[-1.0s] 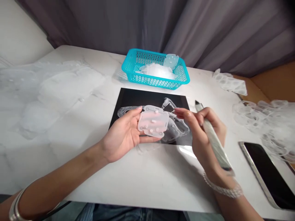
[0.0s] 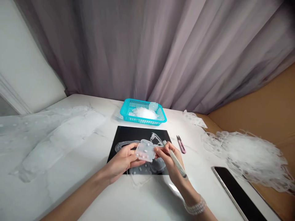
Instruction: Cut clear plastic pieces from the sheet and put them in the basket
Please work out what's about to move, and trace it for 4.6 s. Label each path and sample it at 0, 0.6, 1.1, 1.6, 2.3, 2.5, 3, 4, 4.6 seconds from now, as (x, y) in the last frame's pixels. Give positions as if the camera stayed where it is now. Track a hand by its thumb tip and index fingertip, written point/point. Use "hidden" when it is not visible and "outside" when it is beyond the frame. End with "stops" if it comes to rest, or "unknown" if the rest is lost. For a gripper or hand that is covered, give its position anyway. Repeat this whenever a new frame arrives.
white craft knife: (175, 160) (182, 133) (175, 136) (175, 138) (164, 160) (160, 164) (161, 177) (158, 181) (152, 178)
clear studded plastic piece: (146, 150) (159, 125) hidden hidden hidden hidden hidden hidden hidden
clear studded plastic piece: (140, 174) (140, 174) (140, 174) (145, 155) (143, 149) stops
clear studded plastic piece: (158, 165) (158, 165) (158, 165) (159, 147) stops
clear plastic sheet frame: (150, 144) (146, 150) (145, 148) (148, 139) (145, 141) stops
left hand: (143, 154)/(145, 145) (138, 144)/(142, 144) (140, 162)/(142, 148) (138, 142)/(141, 133) (139, 172)/(143, 158) (138, 171)/(144, 159) (136, 168)/(141, 157) (134, 168)/(142, 157) (136, 168)/(140, 159)
right hand: (156, 146)/(168, 153) (166, 122)/(177, 128) (164, 131)/(173, 135) (167, 132)/(173, 133) (146, 153)/(143, 150) (145, 155)/(141, 156) (146, 165)/(142, 163) (145, 164)/(141, 158) (142, 160)/(137, 154)

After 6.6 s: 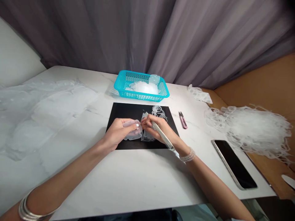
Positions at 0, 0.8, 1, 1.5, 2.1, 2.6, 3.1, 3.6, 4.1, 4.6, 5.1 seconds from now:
white craft knife: hidden (171, 138) (176, 132) (180, 129) (194, 128) (209, 124) (197, 120) (173, 125) (188, 84) (189, 127) (174, 137)
clear studded plastic piece: (133, 130) (133, 124) (135, 124) (142, 119) (137, 121) (135, 119) hidden hidden hidden hidden hidden
clear studded plastic piece: (148, 134) (148, 134) (148, 134) (148, 134) (148, 134) (148, 134) (148, 134) (153, 121) (156, 95) (156, 127) (152, 125)
clear plastic sheet frame: hidden (156, 120) (156, 120) (156, 120) (156, 120) (156, 120) (156, 120) (156, 120) (157, 98) (154, 120) (151, 119)
left hand: (142, 123)/(141, 124) (135, 114)/(137, 113) (134, 115)/(138, 112) (131, 114)/(134, 109) (122, 107)/(139, 110) (132, 113)/(137, 109) (144, 109)/(146, 97) (146, 116)/(143, 118) (144, 92)/(139, 99) (148, 144)/(149, 132) (150, 147)/(149, 133)

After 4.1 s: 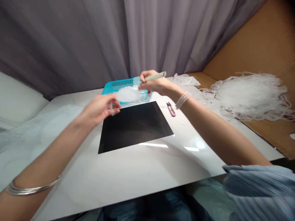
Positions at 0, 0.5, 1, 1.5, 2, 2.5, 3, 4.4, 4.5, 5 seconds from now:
white craft knife: (153, 77) (166, 114) (157, 126) (153, 131) (157, 136) (157, 141) (155, 132) (163, 108) (159, 122) (153, 114)
clear studded plastic piece: (128, 95) (139, 122) (136, 121) (136, 121) (136, 121) (136, 121) (136, 121) (137, 110) (126, 120) (127, 124)
clear plastic sheet frame: (134, 97) (137, 117) (134, 116) (134, 116) (134, 116) (134, 116) (134, 116) (134, 116) (134, 116) (144, 123)
left hand: (118, 96)/(117, 103) (137, 139)/(138, 129) (141, 141)/(139, 130) (141, 141)/(139, 130) (138, 141)/(140, 131) (136, 142)/(140, 132) (136, 142)/(141, 133) (125, 112)/(136, 119) (122, 108)/(133, 113) (132, 120)/(134, 120)
right hand: (139, 89)/(144, 83) (147, 107)/(145, 104) (141, 126)/(140, 131) (139, 128)/(140, 134) (142, 131)/(139, 133) (141, 133)/(138, 134) (141, 130)/(134, 129) (144, 104)/(140, 101) (139, 108)/(130, 111) (133, 117)/(144, 114)

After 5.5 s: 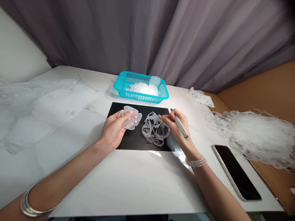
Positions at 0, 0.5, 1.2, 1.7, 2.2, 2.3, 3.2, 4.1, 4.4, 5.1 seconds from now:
white craft knife: (180, 124) (174, 132) (177, 127) (185, 123) (181, 122) (185, 124) (174, 154) (173, 153) (173, 153) hidden
clear studded plastic piece: (130, 117) (136, 123) (144, 127) (144, 137) (141, 136) (141, 134) (143, 133) stops
pink thread snips: (181, 123) (181, 123) (181, 123) (181, 121) (178, 120) (178, 115) (158, 136) (157, 136) (157, 134) hidden
left hand: (134, 111)/(134, 110) (134, 113)/(140, 113) (145, 124)/(148, 123) (150, 133)/(153, 131) (146, 127)/(146, 126) (146, 125)/(146, 126) (152, 132)/(153, 133) (152, 133)/(152, 133) (152, 133)/(153, 133) (149, 126)/(150, 129)
right hand: (164, 117)/(173, 119) (148, 124)/(161, 125) (154, 119)/(166, 122) (177, 117)/(186, 118) (184, 123)/(184, 120) (177, 119)/(181, 117) (153, 141)/(167, 146) (153, 141)/(164, 147) (155, 138)/(166, 144) unknown

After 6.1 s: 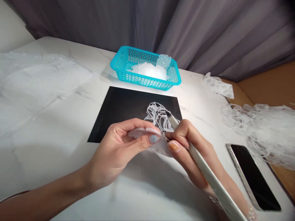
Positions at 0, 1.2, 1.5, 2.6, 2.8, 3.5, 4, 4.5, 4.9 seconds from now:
white craft knife: (205, 168) (201, 120) (205, 159) (205, 172) (204, 172) (204, 142) (173, 112) (208, 139) (196, 150)
clear studded plastic piece: (151, 138) (146, 132) (149, 136) (150, 138) (149, 138) (147, 135) (142, 141) (143, 142) (144, 144)
pink thread snips: (166, 139) (185, 108) (164, 130) (162, 131) (161, 131) (171, 117) (171, 109) hidden hidden
left hand: (158, 133)/(159, 134) (147, 119)/(150, 122) (156, 125)/(156, 128) (157, 127)/(155, 128) (157, 127)/(155, 128) (152, 121)/(152, 123) (150, 124)/(151, 129) (148, 118)/(136, 133) (151, 123)/(139, 137)
right hand: (165, 141)/(186, 151) (183, 106)/(193, 114) (167, 131)/(180, 140) (163, 133)/(180, 144) (162, 134)/(179, 143) (171, 118)/(183, 126) (171, 108)/(173, 108) (160, 121)/(183, 126) (155, 130)/(177, 130)

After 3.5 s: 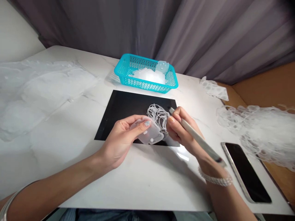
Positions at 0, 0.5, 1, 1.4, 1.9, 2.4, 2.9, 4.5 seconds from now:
white craft knife: (196, 136) (172, 113) (198, 133) (189, 142) (176, 135) (196, 126) (237, 150) outside
clear studded plastic piece: (148, 131) (144, 138) (144, 137) (145, 139) (144, 130) (160, 112) (135, 107) hidden
clear plastic sheet frame: (159, 118) (159, 118) (159, 118) (159, 118) (159, 118) (159, 118) (159, 118) outside
pink thread snips: (169, 117) (169, 111) hidden hidden hidden hidden (175, 114) (175, 114)
left hand: (152, 119)/(152, 122) (151, 122)/(151, 127) (149, 117)/(138, 130) (151, 121)/(141, 134) (143, 109)/(147, 123) (131, 100)/(143, 108) (122, 92)/(139, 98) unknown
right hand: (168, 117)/(179, 124) (170, 110)/(171, 109) (159, 120)/(179, 123) (155, 127)/(174, 126) (153, 119)/(168, 123) (170, 110)/(186, 119) (207, 102)/(200, 114) outside

